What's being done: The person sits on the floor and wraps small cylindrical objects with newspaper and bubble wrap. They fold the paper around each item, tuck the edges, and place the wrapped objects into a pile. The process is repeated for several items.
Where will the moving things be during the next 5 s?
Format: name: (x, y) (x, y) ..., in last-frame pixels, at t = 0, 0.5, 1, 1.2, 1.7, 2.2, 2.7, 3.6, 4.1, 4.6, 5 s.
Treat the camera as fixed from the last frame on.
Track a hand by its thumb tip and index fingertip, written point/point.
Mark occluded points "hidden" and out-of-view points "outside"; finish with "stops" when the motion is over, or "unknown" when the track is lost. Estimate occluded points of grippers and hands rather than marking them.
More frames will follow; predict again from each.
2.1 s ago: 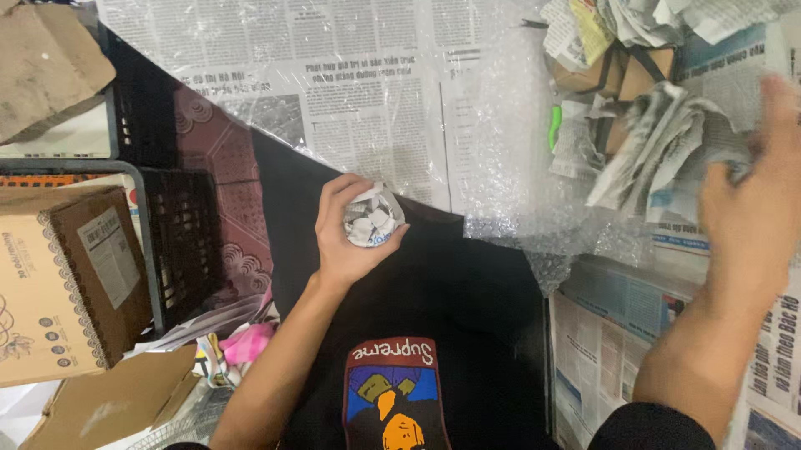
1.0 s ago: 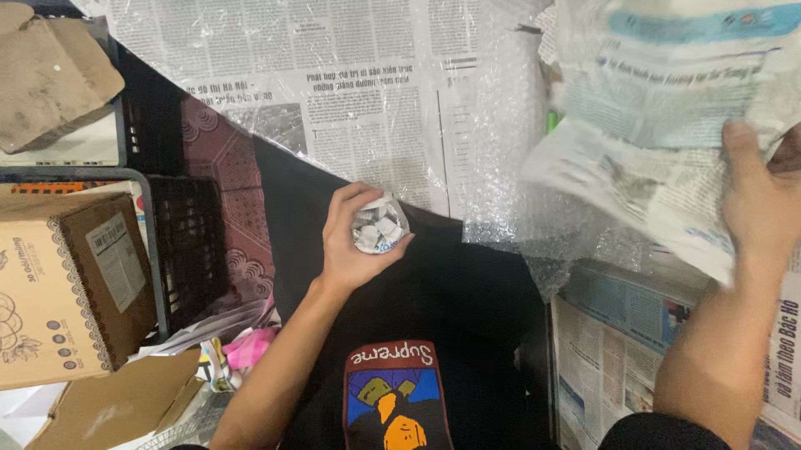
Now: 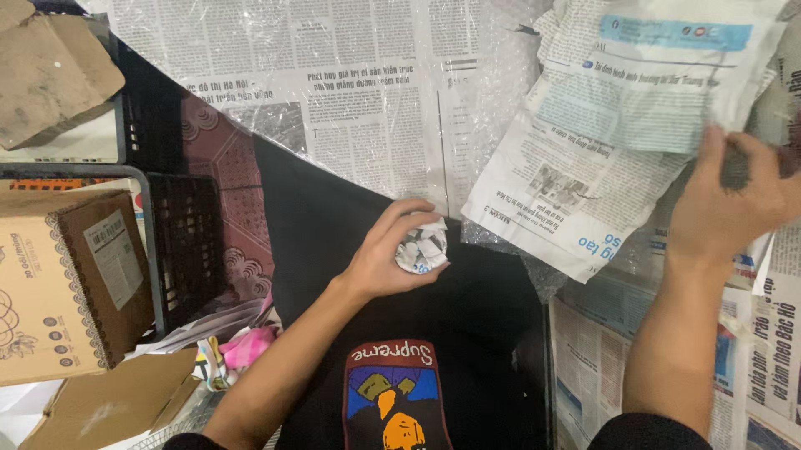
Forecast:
small paper-stuffed cylindrical item: (422, 246) (336, 206) (270, 166) (320, 112) (384, 109) (385, 120) (380, 126) (381, 126) (379, 116) stops
newspaper sheet with light blue panel: (657, 77) (596, 56) (406, 93) (403, 98) (394, 118) (364, 139) (359, 142) (366, 129) (350, 124) (354, 118) (360, 113)
left hand: (443, 267)/(440, 219) (367, 213)/(330, 171) (313, 174)/(242, 127) (366, 143)/(317, 68) (409, 129)/(381, 75) (413, 138)/(382, 79) (404, 143)/(377, 73) (401, 157)/(370, 92) (331, 184)/(342, 178) (340, 156)/(337, 124) (328, 107)/(290, 93)
right hand: (708, 150)/(726, 153) (577, 132)/(584, 126) (398, 185)/(396, 157) (402, 200)/(399, 186) (445, 117)/(462, 71) (405, 114)/(405, 102) (389, 118)/(382, 102) (384, 102)/(366, 82) (389, 105)/(371, 105) (388, 106)/(377, 99) (392, 104)/(381, 44)

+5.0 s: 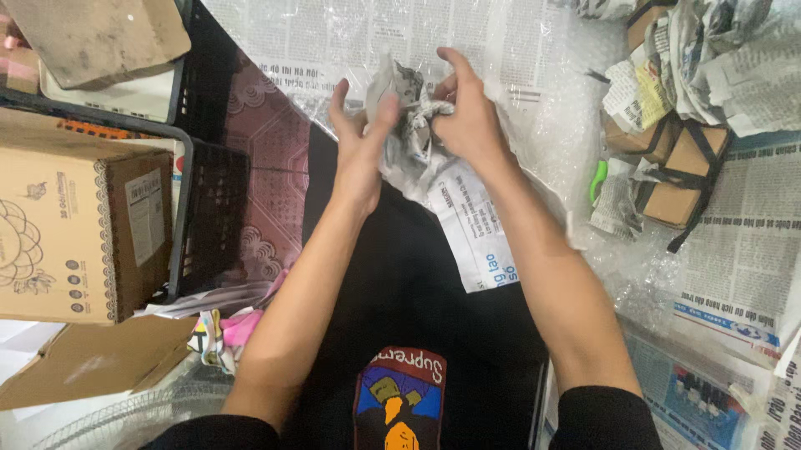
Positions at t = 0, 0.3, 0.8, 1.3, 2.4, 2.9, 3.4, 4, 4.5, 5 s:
small paper-stuffed cylindrical item: (423, 127) (421, 132) (431, 125) (435, 126) (425, 123) (425, 120) (434, 127) (429, 126) (444, 126) (463, 147)
newspaper sheet with light blue panel: (408, 122) (406, 119) (428, 118) (433, 119) (426, 115) (428, 113) (434, 119) (431, 121) (444, 121) (463, 147)
left hand: (384, 111)/(345, 90) (428, 137)/(413, 103) (413, 120)/(436, 101) (423, 115)/(431, 104) (432, 108)/(410, 64) (422, 101)/(414, 79) (415, 148)/(431, 111) (410, 117)/(412, 99) (430, 111)/(439, 93) (457, 100)/(482, 108)
right hand: (440, 121)/(442, 62) (437, 120)/(426, 89) (447, 119)/(444, 85) (448, 115)/(445, 94) (445, 118)/(430, 85) (444, 117)/(439, 81) (442, 122)/(445, 91) (437, 129)/(439, 96) (426, 163)/(457, 113) (501, 119)/(486, 119)

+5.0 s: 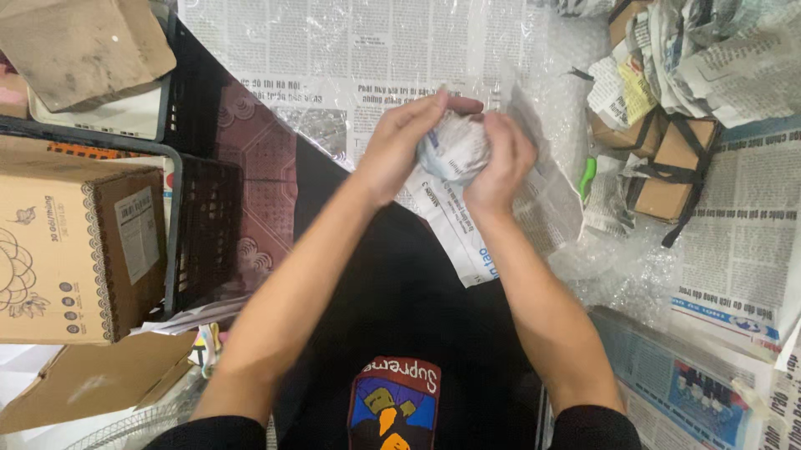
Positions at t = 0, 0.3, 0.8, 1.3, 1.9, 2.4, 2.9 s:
small paper-stuffed cylindrical item: (453, 148) (455, 157) (447, 164) (458, 152) (445, 95) (475, 58) (514, 26)
newspaper sheet with light blue panel: (453, 148) (455, 157) (447, 164) (458, 152) (445, 95) (475, 58) (514, 26)
left hand: (443, 100)/(471, 107) (445, 116)/(448, 135) (439, 121)/(443, 145) (448, 111)/(459, 116) (441, 83)/(446, 64) (448, 50)/(433, 16) (462, 142)/(457, 92)
right hand: (492, 116)/(476, 116) (489, 119)/(471, 115) (453, 123)/(452, 145) (477, 116)/(465, 138) (460, 77)/(463, 69) (503, 20)/(491, 43) (559, 6)/(538, 6)

